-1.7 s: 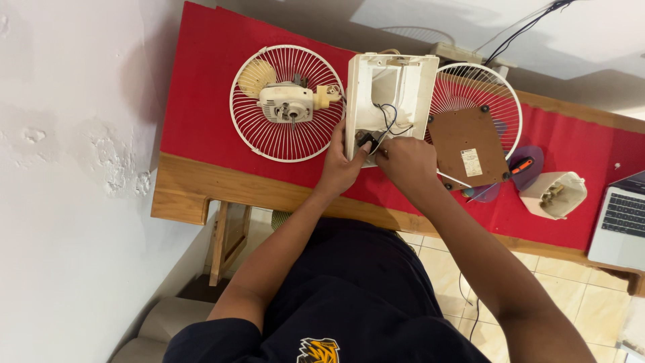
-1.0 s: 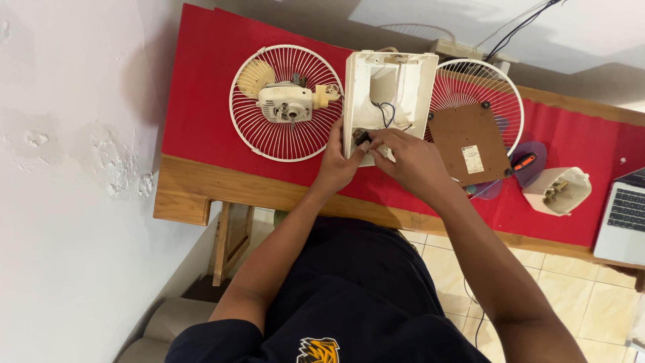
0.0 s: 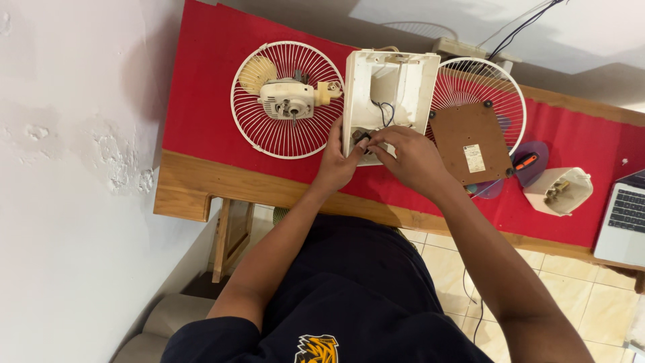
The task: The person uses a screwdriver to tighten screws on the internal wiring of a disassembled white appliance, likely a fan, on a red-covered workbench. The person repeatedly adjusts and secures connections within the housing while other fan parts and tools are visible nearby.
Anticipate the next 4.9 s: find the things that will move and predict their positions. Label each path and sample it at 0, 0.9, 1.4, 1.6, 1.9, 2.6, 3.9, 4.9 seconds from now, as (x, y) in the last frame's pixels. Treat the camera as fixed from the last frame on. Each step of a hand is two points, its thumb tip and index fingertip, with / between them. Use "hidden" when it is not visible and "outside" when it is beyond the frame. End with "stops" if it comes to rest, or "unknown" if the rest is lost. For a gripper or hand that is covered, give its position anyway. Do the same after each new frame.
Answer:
large black and orange screwdriver: hidden hidden hidden hidden hidden (447, 141) (402, 141) (392, 148)
right hand: (372, 149)/(372, 141) (368, 132)/(361, 126) (366, 135)/(367, 126) (366, 133)/(363, 126) (363, 134)/(360, 126) (445, 144)/(465, 126) (398, 145)/(408, 139) (393, 161)/(396, 150)

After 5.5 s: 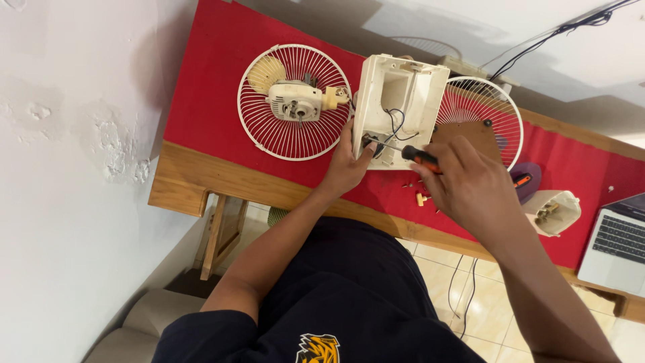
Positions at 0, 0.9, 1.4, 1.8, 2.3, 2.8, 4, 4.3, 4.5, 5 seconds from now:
right hand: (418, 168)/(434, 158) (424, 172)/(437, 154) (418, 162)/(441, 144) (421, 172)/(426, 155) (408, 155)/(422, 147) (438, 167)/(432, 151) (431, 175)/(415, 159) (419, 133)/(420, 140) (421, 169)/(429, 142) (414, 166)/(433, 163)

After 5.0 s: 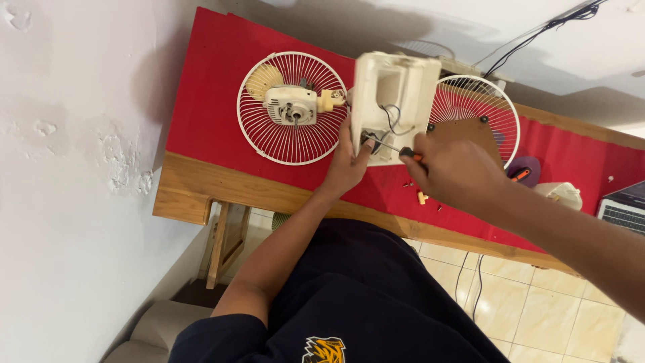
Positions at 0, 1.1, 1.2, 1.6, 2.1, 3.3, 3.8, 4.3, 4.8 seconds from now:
right hand: (410, 163)/(428, 158) (423, 163)/(423, 146) (435, 159)/(418, 138) (407, 144)/(413, 159) (414, 150)/(424, 151) (410, 154)/(415, 131) (412, 135)/(419, 154) (416, 147)/(420, 152) (416, 167)/(420, 150)

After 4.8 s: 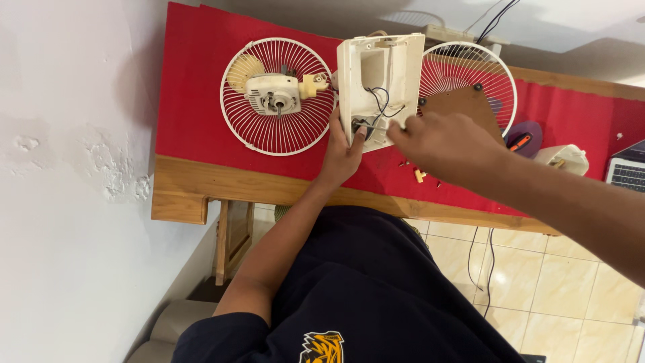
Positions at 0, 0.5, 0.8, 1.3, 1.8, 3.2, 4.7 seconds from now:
large black and orange screwdriver: (395, 132) (401, 138) (394, 138) (407, 135) (402, 133) (415, 114) (416, 173)
right hand: (407, 149)/(409, 130) (397, 143)/(401, 134) (417, 149)/(398, 122) (399, 139)/(404, 119) (392, 138)/(405, 143) (411, 136)/(435, 120) (416, 172)/(419, 171)

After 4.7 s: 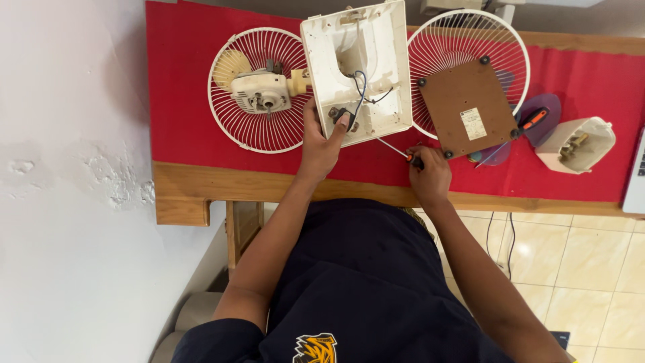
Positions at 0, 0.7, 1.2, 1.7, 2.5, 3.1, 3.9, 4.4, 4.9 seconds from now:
large black and orange screwdriver: (412, 159) (466, 145) (485, 140) (423, 107) (361, 112) (358, 110) (357, 119) (388, 115) (436, 139)
small metal screw: hidden (447, 168) (442, 153) (386, 125) hidden hidden hidden hidden hidden
right hand: (413, 158)/(415, 157) (453, 173)/(448, 164) (446, 158)/(444, 151) (394, 126)/(398, 124) (362, 129)/(363, 118) (356, 131)/(361, 119) (359, 131)/(363, 122) (380, 135)/(390, 109) (435, 153)/(448, 133)

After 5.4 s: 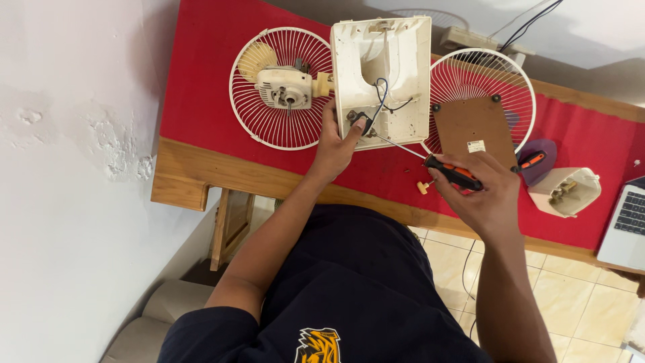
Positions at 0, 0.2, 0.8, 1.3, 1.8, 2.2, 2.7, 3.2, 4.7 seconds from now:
large black and orange screwdriver: (432, 162) (429, 161) (431, 164) (472, 165) (452, 144) (423, 145) (419, 142) (417, 141) (396, 135)
left hand: (362, 120)/(347, 99) (361, 121)/(345, 98) (358, 117)/(362, 97) (357, 114)/(361, 90) (356, 113)/(356, 86) (354, 112)/(355, 86) (355, 113)/(354, 85) (355, 114)/(355, 86) (359, 116)/(358, 88)
right hand: (433, 172)/(441, 154) (430, 170)/(438, 153) (433, 174)/(444, 157) (448, 153)/(460, 150) (445, 153)/(465, 137) (421, 148)/(445, 138) (417, 143)/(439, 133) (414, 143)/(434, 134) (397, 152)/(403, 125)

